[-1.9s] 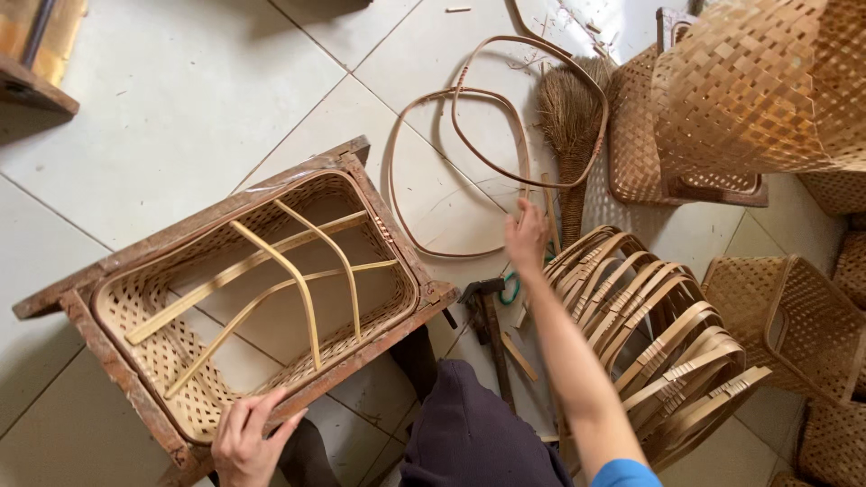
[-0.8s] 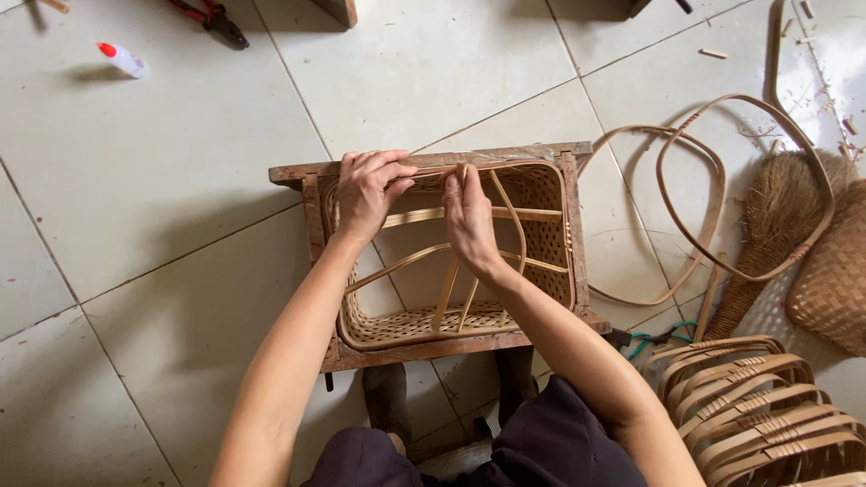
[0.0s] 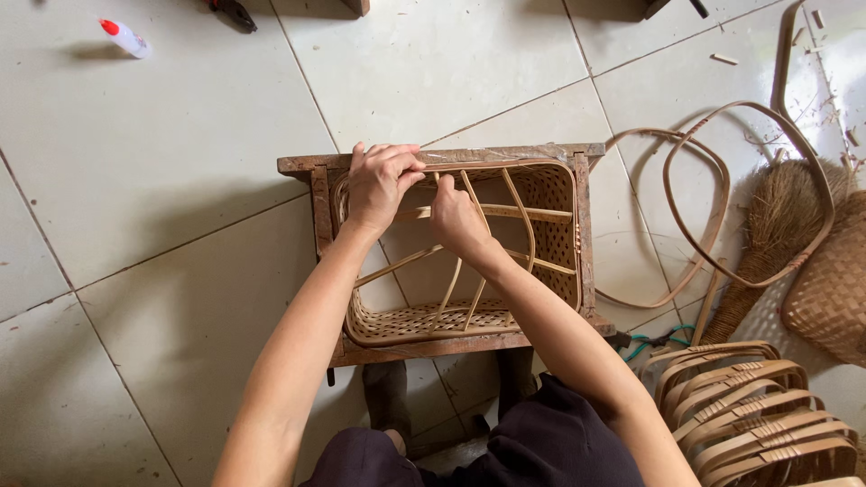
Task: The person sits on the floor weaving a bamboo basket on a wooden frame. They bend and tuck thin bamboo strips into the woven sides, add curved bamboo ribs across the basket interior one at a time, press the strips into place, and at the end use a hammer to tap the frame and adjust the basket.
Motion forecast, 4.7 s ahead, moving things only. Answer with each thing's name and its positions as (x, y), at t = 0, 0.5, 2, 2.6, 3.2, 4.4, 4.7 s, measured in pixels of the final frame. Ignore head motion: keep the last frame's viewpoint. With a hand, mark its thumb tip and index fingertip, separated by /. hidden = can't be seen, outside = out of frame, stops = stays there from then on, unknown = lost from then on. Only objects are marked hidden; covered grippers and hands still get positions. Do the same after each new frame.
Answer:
curved bamboo rib strip: hidden hidden (629, 422) (439, 270) (432, 254) (426, 249) (426, 249)
left hand: (421, 173)/(417, 169) (418, 177)/(415, 173) (349, 188)/(353, 183) (384, 172)/(380, 166) (384, 171)/(383, 163) (379, 171)/(384, 169) (373, 190)/(403, 171)
right hand: (435, 195)/(443, 192) (429, 198)/(436, 194) (652, 469)/(656, 466) (443, 164)/(434, 172) (406, 182)/(417, 178) (475, 252)/(467, 217) (617, 329)/(621, 323)

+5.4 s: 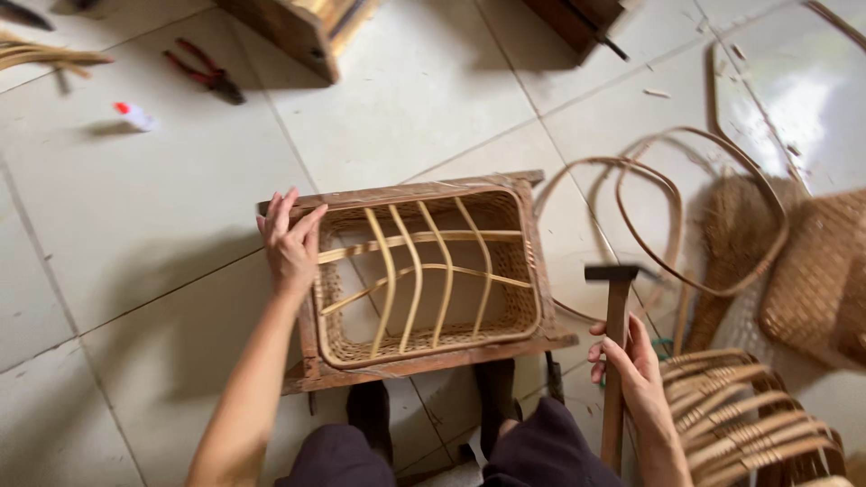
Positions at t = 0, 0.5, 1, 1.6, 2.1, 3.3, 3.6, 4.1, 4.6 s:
wooden-handled claw hammer: (617, 331) (378, 218) (419, 200) (458, 200) (505, 216) (560, 274) (572, 330) (523, 365) (471, 359)
left hand: (316, 226)/(318, 206) (324, 246)/(307, 234) (358, 227)/(358, 188) (357, 228)/(382, 191) (350, 230)/(380, 192) (330, 277)/(318, 236) (325, 348)/(300, 309) (329, 339)/(308, 309) (334, 327)/(311, 299)
right hand: (606, 340)/(610, 318) (422, 247)/(413, 209) (464, 251)/(457, 210) (492, 253)/(490, 213) (530, 261)/(536, 221) (566, 314)/(579, 278) (577, 378)/(587, 344) (553, 395)/(545, 368) (524, 381)/(502, 352)

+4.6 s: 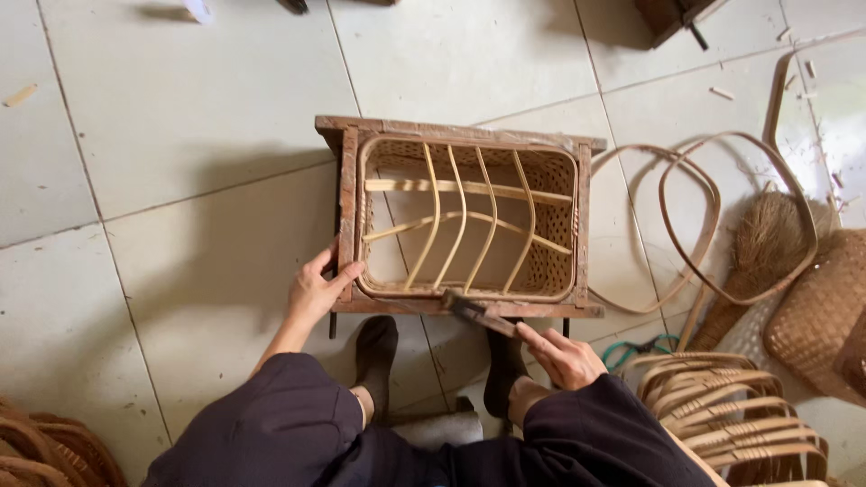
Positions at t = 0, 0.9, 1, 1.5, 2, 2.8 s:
wooden-handled claw hammer: (494, 321) (400, 239) (399, 223) (405, 147) (501, 159) (635, 281)
left hand: (361, 268)/(340, 238) (328, 242)/(341, 238) (346, 248)/(340, 238) (366, 264)/(342, 239) (362, 269)/(342, 233) (531, 323)/(568, 287)
right hand: (536, 352)/(522, 321) (448, 273)/(432, 239) (448, 258)/(430, 223) (445, 188)/(439, 148) (528, 207)/(525, 171) (622, 335)/(647, 309)

